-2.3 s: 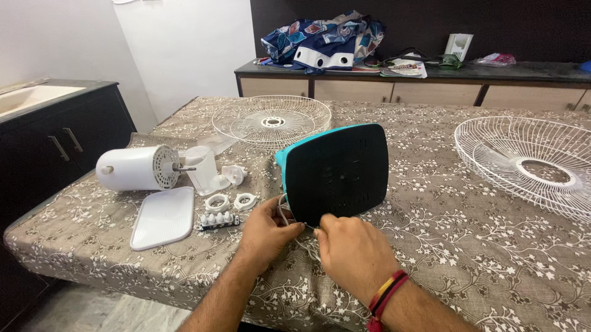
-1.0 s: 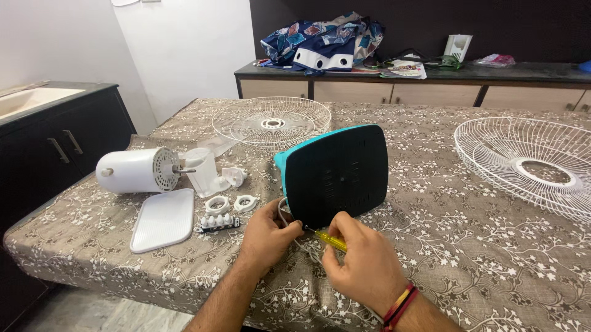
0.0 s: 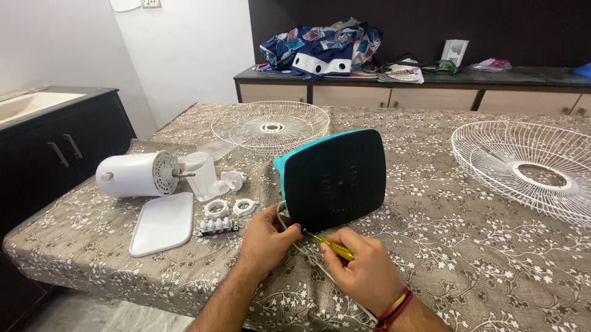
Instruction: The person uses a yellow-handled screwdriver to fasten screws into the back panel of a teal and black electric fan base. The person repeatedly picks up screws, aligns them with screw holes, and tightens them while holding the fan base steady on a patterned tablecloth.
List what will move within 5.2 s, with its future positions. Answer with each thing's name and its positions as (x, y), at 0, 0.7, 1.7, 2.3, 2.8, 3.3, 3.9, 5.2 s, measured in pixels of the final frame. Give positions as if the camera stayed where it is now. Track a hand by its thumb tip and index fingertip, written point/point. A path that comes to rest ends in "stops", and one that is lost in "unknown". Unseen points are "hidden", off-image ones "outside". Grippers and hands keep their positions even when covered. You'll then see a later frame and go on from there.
yellow-handled screwdriver: (333, 246) (330, 247) (332, 245) (332, 248) (330, 245) (314, 241) stops
left hand: (298, 229)/(297, 211) (298, 230)/(294, 211) (299, 230)/(294, 212) (299, 229)/(296, 212) (300, 226)/(296, 208) (299, 219)/(294, 213) (302, 217)/(295, 214) (305, 214)/(294, 215)
right hand: (324, 249)/(329, 245) (326, 249)/(327, 247) (326, 240)/(341, 257) (325, 251)/(327, 243) (325, 245)/(328, 238) (320, 256)/(328, 254) (325, 251)/(327, 253) (320, 249)/(325, 259)

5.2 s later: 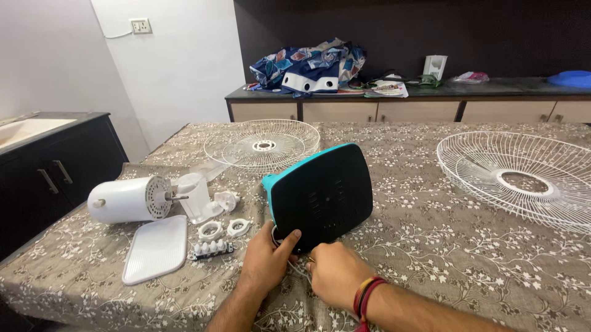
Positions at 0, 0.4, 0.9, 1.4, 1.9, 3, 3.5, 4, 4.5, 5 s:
teal and black fan base: (320, 196) (319, 198) (321, 198) (322, 197) (324, 200) (331, 186) (307, 195) (320, 205) (320, 203) (328, 201)
yellow-handled screwdriver: (309, 259) (311, 256) (314, 252) (316, 248) (383, 235) (356, 259) (380, 180) (380, 184) (333, 244) (351, 238)
left hand: (297, 233)/(287, 234) (298, 234)/(288, 233) (298, 235)/(287, 236) (298, 234)/(289, 230) (306, 253)/(289, 224) (303, 239)/(298, 227) (293, 228)/(285, 236) (289, 234)/(273, 215) (285, 242)/(256, 220) (266, 232)/(267, 213)
right hand: (314, 268)/(320, 277) (309, 262)/(310, 272) (312, 263)/(317, 264) (322, 255)/(321, 260) (377, 217)/(371, 218) (333, 232)/(337, 228) (359, 187)/(357, 177) (365, 181)/(364, 170) (321, 249)/(322, 255) (337, 244)/(334, 249)

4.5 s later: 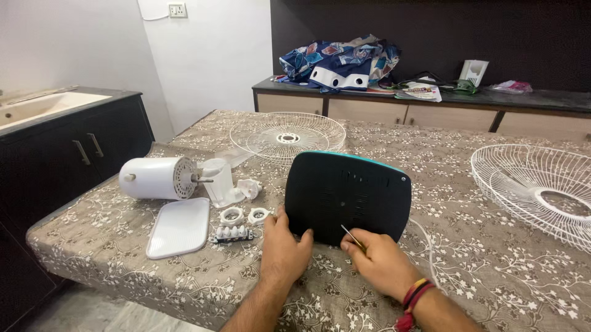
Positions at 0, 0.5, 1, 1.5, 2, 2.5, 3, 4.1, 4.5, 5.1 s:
yellow-handled screwdriver: (356, 241) (375, 237) stops
white plastic ring nut: (259, 215) (260, 215) (261, 215) (263, 210) (271, 199) (273, 209) (273, 209) (270, 198) (264, 215) (263, 216)
left hand: (307, 234)/(279, 209) (289, 221)/(290, 203) (255, 228)/(262, 204) (258, 221)/(264, 193) (274, 209)/(266, 207) (261, 219)/(259, 212) (260, 219)/(260, 215) (264, 204)/(268, 202) (251, 221)/(259, 217) (285, 209)/(288, 205)
right hand: (344, 244)/(343, 250) (360, 241)/(356, 246) (364, 243)/(359, 248) (363, 242)/(360, 249) (363, 243)/(359, 251) stops

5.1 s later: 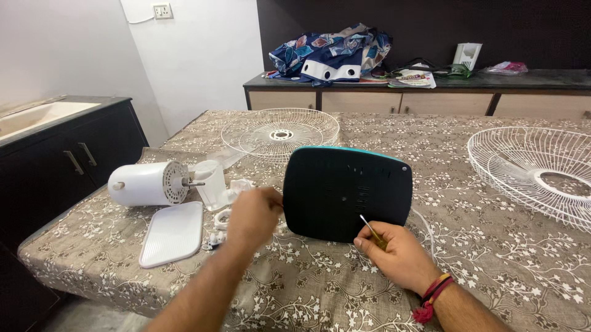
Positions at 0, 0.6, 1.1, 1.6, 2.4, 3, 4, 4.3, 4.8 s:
teal and black fan base: (347, 194) (360, 197) (358, 197) (358, 197) (356, 198) (348, 195) stops
yellow-handled screwdriver: (375, 233) (372, 235) (342, 232) (336, 234) (363, 228) (349, 235) (329, 239) (330, 237) (322, 235)
left hand: (280, 208)/(283, 204) (293, 231)/(292, 227) (312, 239)/(312, 222) (318, 246)/(315, 229) (308, 228)/(299, 197) (303, 236)/(297, 207) (306, 234)/(301, 208) (307, 232)/(303, 207) (310, 229)/(306, 203)
right hand: (357, 242)/(358, 249) (356, 244)/(354, 246) (315, 242)/(316, 242) (321, 245)/(321, 247) (346, 231)/(342, 236) (330, 242)/(329, 246) (318, 247)/(322, 246) (318, 245)/(319, 246) (314, 245)/(318, 244)

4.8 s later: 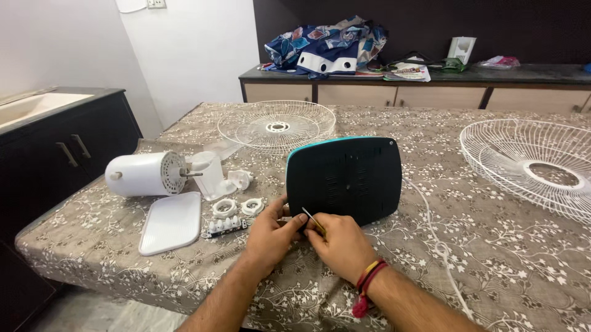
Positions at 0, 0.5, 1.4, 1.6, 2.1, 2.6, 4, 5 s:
teal and black fan base: (344, 183) (347, 178) (338, 172) stops
left hand: (304, 216)/(299, 192) (302, 205)/(298, 186) (300, 204)/(292, 188) (301, 204)/(292, 189) (300, 204)/(290, 189) (301, 205)/(289, 188) (301, 203)/(290, 187) (305, 217)/(294, 185)
right hand: (308, 231)/(312, 230) (305, 226)/(308, 218) (306, 223)/(310, 218) stops

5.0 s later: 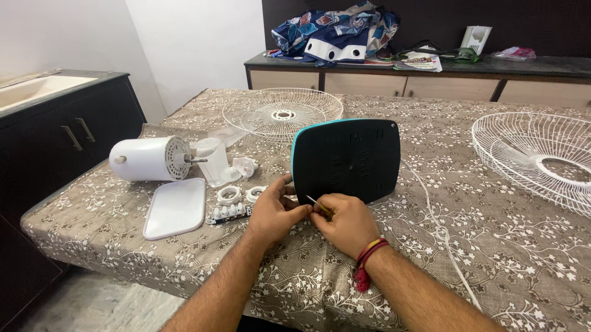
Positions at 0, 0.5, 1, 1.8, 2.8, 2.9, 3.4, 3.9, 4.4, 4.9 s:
yellow-handled screwdriver: (322, 207) (352, 211) (342, 224) (338, 227) (319, 216) hidden hidden hidden hidden hidden
right hand: (312, 215)/(317, 211) (346, 215)/(342, 209) (340, 229)/(337, 219) (335, 228)/(333, 220) (330, 230)/(330, 222) (335, 231)/(333, 213) (331, 225)/(321, 212) (329, 224)/(321, 208) (331, 232)/(330, 219) (335, 228)/(333, 213)

